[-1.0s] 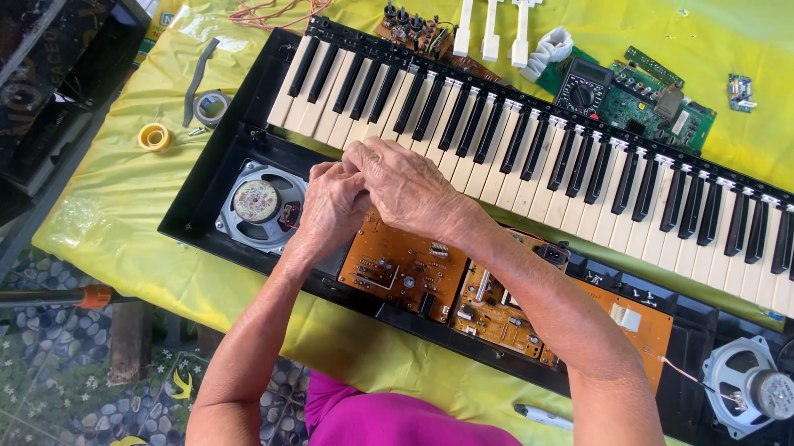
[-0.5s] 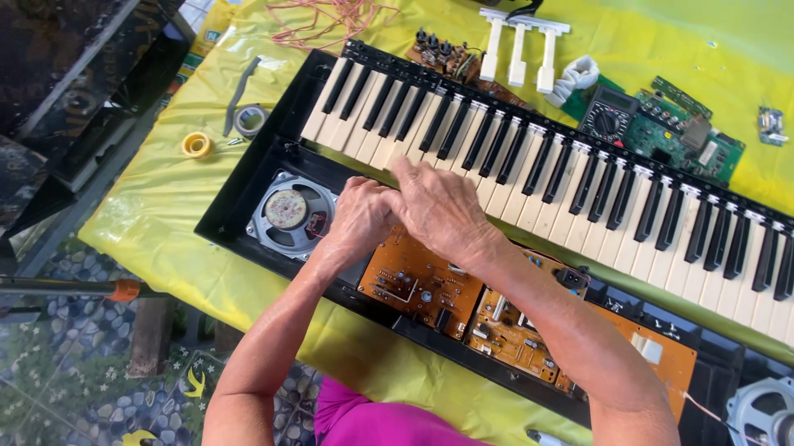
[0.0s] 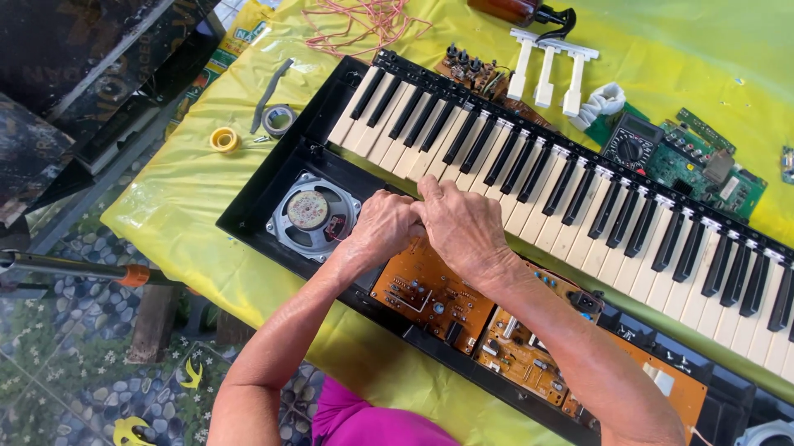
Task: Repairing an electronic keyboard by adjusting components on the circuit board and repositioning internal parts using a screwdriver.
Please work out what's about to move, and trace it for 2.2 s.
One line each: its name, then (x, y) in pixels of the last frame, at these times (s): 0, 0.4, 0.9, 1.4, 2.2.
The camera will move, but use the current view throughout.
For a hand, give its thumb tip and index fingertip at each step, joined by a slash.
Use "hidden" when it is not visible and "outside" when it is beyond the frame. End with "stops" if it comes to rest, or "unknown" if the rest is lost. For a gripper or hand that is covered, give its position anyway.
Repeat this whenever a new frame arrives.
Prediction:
screwdriver with a round-topped handle: hidden hidden (425, 207) (441, 201) (423, 234)
left hand: (422, 232)/(407, 227) (417, 232)/(402, 225) (404, 230)/(401, 226) (415, 223)/(407, 220) (384, 272)/(390, 266)
right hand: (418, 204)/(428, 189) (427, 225)/(410, 206) (410, 216)/(415, 208) (427, 211)/(430, 204) (401, 243)/(409, 237)

